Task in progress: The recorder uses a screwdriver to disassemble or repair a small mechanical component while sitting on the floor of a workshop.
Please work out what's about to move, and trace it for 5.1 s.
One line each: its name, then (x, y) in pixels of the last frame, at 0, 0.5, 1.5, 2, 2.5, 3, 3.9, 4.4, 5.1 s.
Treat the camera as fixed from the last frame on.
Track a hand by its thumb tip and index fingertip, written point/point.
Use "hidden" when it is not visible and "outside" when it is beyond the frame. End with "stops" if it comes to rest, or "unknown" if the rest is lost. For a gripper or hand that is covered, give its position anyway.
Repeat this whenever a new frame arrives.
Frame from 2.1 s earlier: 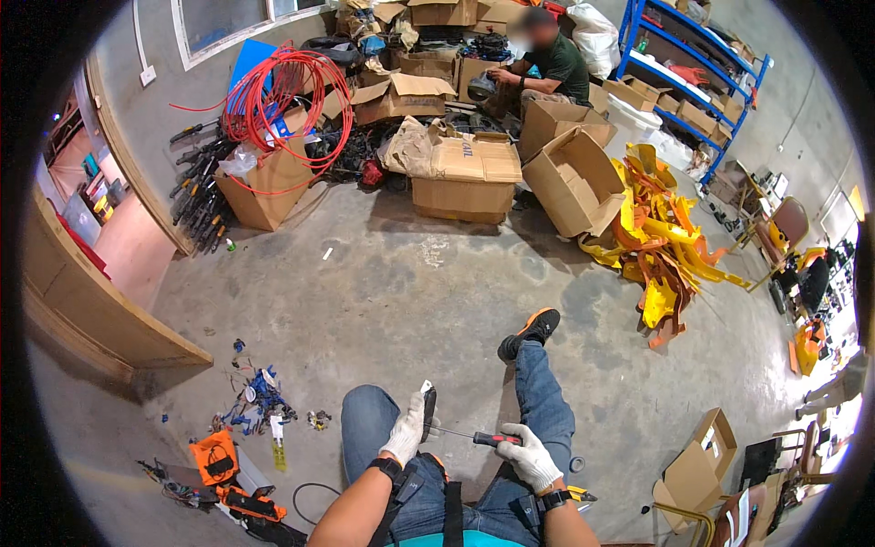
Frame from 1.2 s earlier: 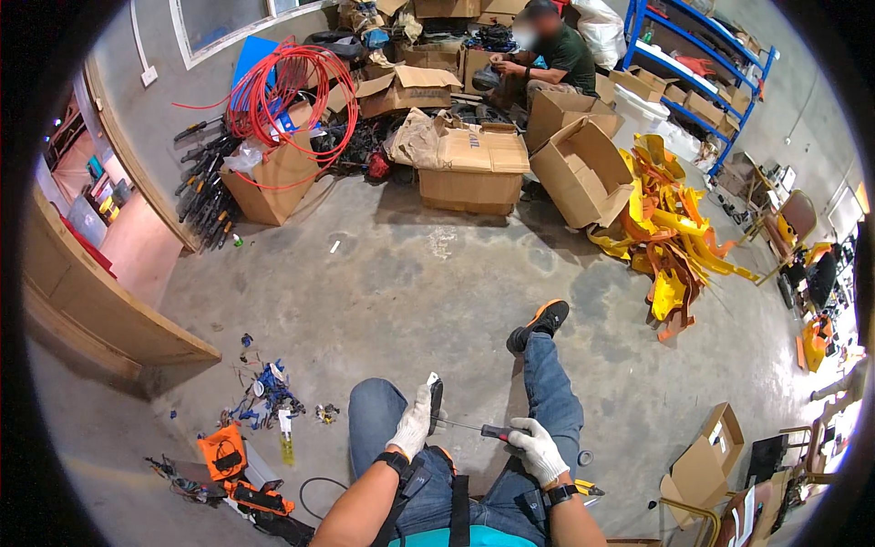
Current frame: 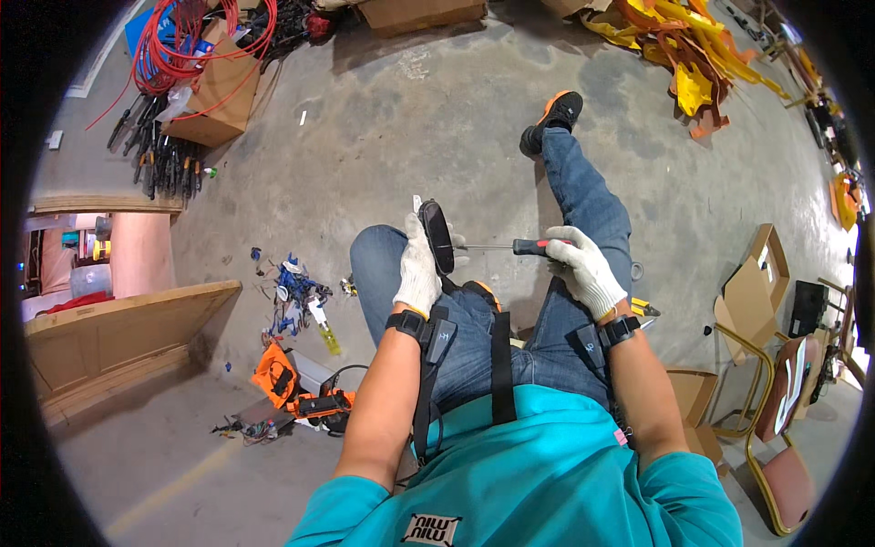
black oval component with metal tab: (437, 235) (440, 235) (454, 248) (465, 243) (463, 247) (469, 248) (458, 250) (464, 252) (473, 244)
left hand: (406, 214)/(448, 224) (407, 213)/(450, 225) (425, 223)/(471, 239) (447, 222)/(473, 235) (439, 226)/(467, 249) (446, 224)/(467, 258) (439, 222)/(466, 237) (447, 226)/(470, 248) (456, 223)/(475, 242)
right hand: (551, 243)/(546, 234) (565, 221)/(559, 226) (475, 269)/(483, 260) (482, 263)/(485, 254) (481, 267)/(482, 258) (485, 271)/(490, 263) (475, 269)/(480, 261) (478, 274)/(480, 264) (489, 269)/(488, 260)

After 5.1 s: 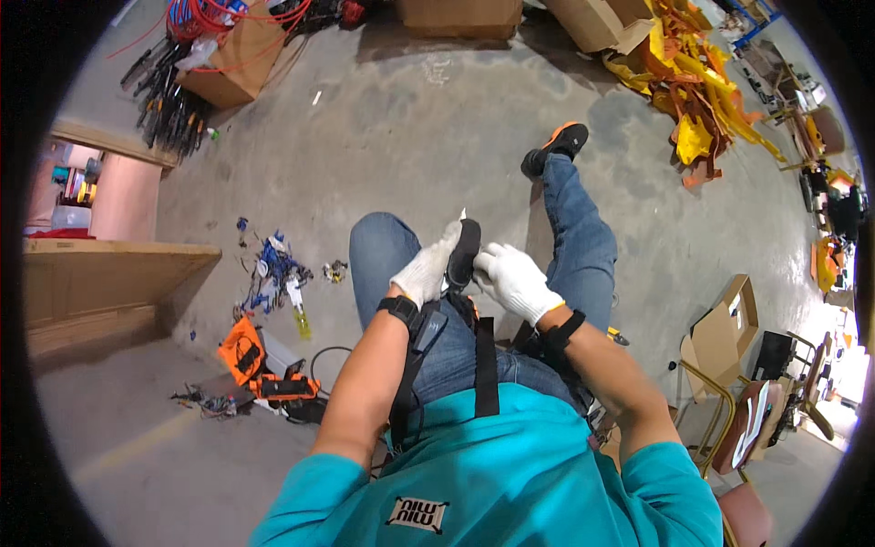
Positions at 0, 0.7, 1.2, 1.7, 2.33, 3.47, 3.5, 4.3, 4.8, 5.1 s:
black oval component with metal tab: (465, 252) (447, 241) (448, 240) (450, 241) (449, 243) (450, 242) (450, 242) (449, 242) (455, 244) (463, 245)
screwdriver with black and red handle: hidden (541, 265) (524, 251) (518, 251) (513, 256) (516, 258) (516, 258) (533, 235) (489, 251) (484, 253)
left hand: (452, 230)/(465, 251) (435, 213)/(460, 240) (438, 213)/(457, 239) (440, 213)/(458, 239) (440, 218)/(452, 244) (443, 218)/(456, 244) (443, 218)/(455, 244) (440, 217)/(457, 242) (440, 219)/(463, 244) (455, 229)/(469, 243)
right hand: (478, 277)/(479, 268) (574, 234)/(573, 233) (567, 234)/(568, 227) (559, 237)/(561, 229) (543, 253)/(548, 239) (547, 256)/(552, 237) (547, 256)/(552, 237) (567, 241)/(559, 240) (480, 271)/(486, 261) (483, 268)/(485, 250)

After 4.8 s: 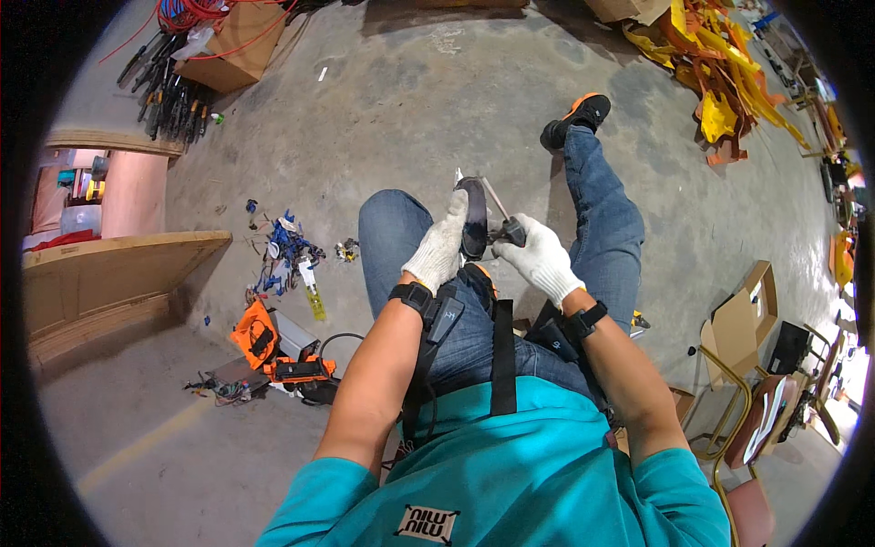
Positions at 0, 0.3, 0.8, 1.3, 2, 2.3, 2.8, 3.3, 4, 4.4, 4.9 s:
black oval component with metal tab: (473, 217) (481, 219) (482, 217) (478, 224) (482, 226) (481, 227) (481, 228) (480, 229) (461, 210) stops
screwdriver with black and red handle: (510, 226) (504, 228) (495, 233) (498, 227) (499, 232) (501, 230) (497, 237) (488, 243) (536, 223) (550, 211) (558, 221)
left hand: (457, 192)/(481, 218) (473, 202)/(488, 216) (493, 217)/(485, 237) (485, 216)/(478, 242) (485, 213)/(486, 241) (489, 226)/(482, 242) (482, 218)/(480, 244) (488, 224)/(481, 243) (465, 206)/(472, 209) (443, 192)/(469, 198) (440, 186)/(469, 194)
right hand: (500, 247)/(506, 236) (503, 244)/(506, 224) (499, 253)/(505, 241) (497, 247)/(506, 235) (496, 254)/(507, 248) (500, 252)/(506, 244) (499, 253)/(505, 241) (495, 259)/(498, 242) (523, 242)/(531, 250) (531, 219)/(537, 226) (569, 246)/(566, 225)

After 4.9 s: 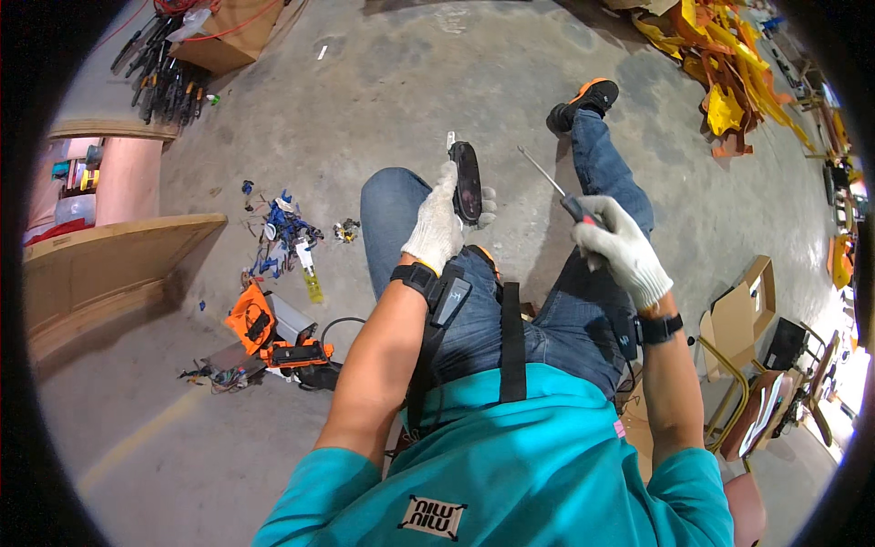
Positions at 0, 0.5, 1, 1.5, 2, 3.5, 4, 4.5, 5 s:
screwdriver with black and red handle: (569, 204) (546, 242) (542, 243) (540, 243) (541, 244) (538, 227) stops
left hand: (446, 165)/(475, 174) (445, 167)/(474, 177) (453, 167)/(475, 178) (450, 166)/(474, 178) (453, 166)/(478, 179) (454, 169)/(478, 190) stops
right hand: (580, 230)/(576, 208) (579, 255)/(569, 237) (573, 252)/(565, 238) (572, 251)/(563, 239) (572, 244)/(563, 241) (577, 215)/(575, 216) (576, 214)/(574, 218) (576, 212)/(577, 201) (572, 214)/(571, 206)

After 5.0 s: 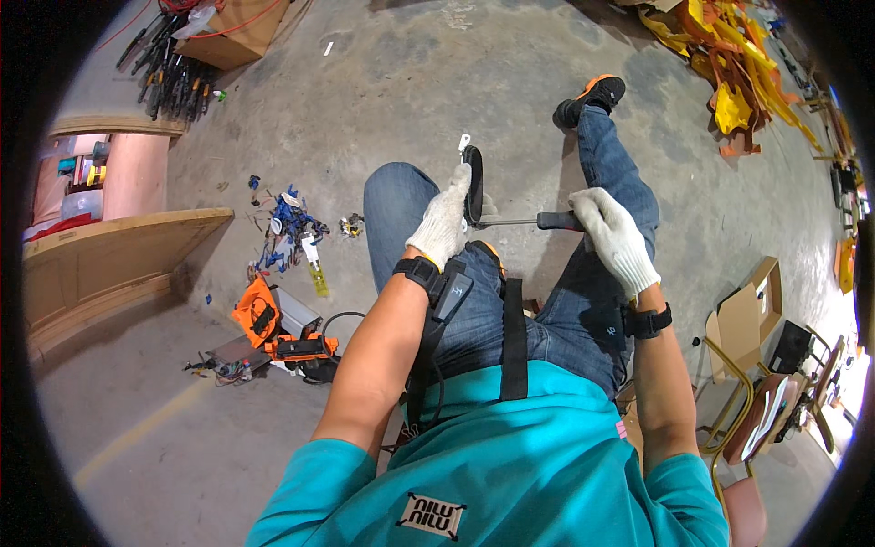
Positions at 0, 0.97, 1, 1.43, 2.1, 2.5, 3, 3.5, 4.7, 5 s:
screwdriver with black and red handle: (543, 220) (545, 218) (545, 218) (545, 220) (544, 225) (545, 221) (551, 220) (563, 215) stops
right hand: (577, 210)/(575, 202) (585, 207)/(581, 198) (586, 206)/(582, 196) (581, 212)/(580, 204) (577, 220)/(576, 216) (583, 209)/(577, 204) (590, 216)/(585, 205) (604, 208)/(599, 201) (603, 215)/(598, 207) (602, 217)/(600, 209)

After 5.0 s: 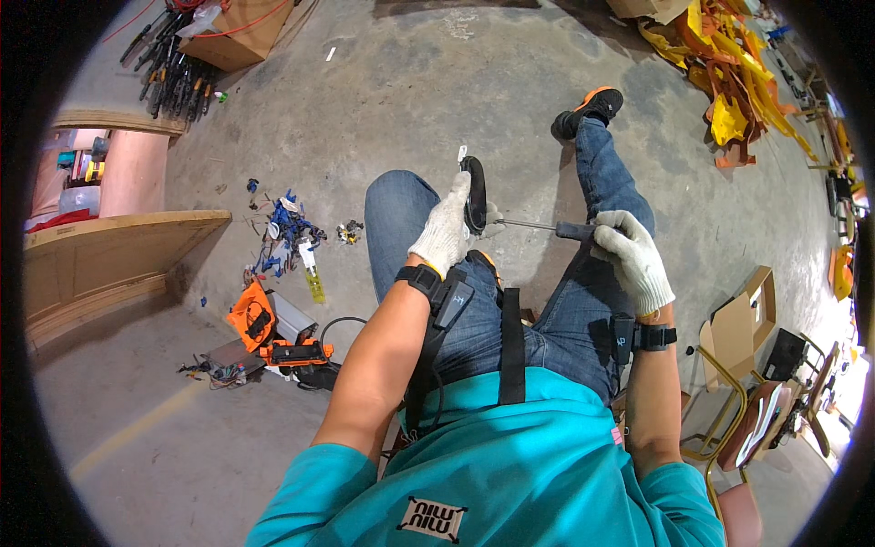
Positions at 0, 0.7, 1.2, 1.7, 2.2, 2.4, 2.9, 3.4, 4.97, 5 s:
screwdriver with black and red handle: (561, 230) (565, 231) (562, 233) (604, 199) (599, 194) (593, 193) (603, 186) (548, 243) (544, 250) (543, 250)
left hand: (460, 175)/(480, 189) (459, 173)/(480, 187) (459, 173)/(482, 187) (467, 176)/(486, 192) (460, 174)/(483, 187) (452, 171)/(482, 185) (456, 173)/(486, 185) (460, 172)/(485, 182) (461, 167)/(497, 203) (461, 167)/(497, 203)
right hand: (600, 228)/(598, 220) (606, 231)/(602, 223) (601, 232)/(597, 224) (634, 213)/(620, 214) (631, 214)/(616, 212) (627, 214)/(611, 207) (638, 208)/(616, 198) (591, 246)/(572, 241) (577, 254)/(565, 252) (576, 255)/(565, 252)

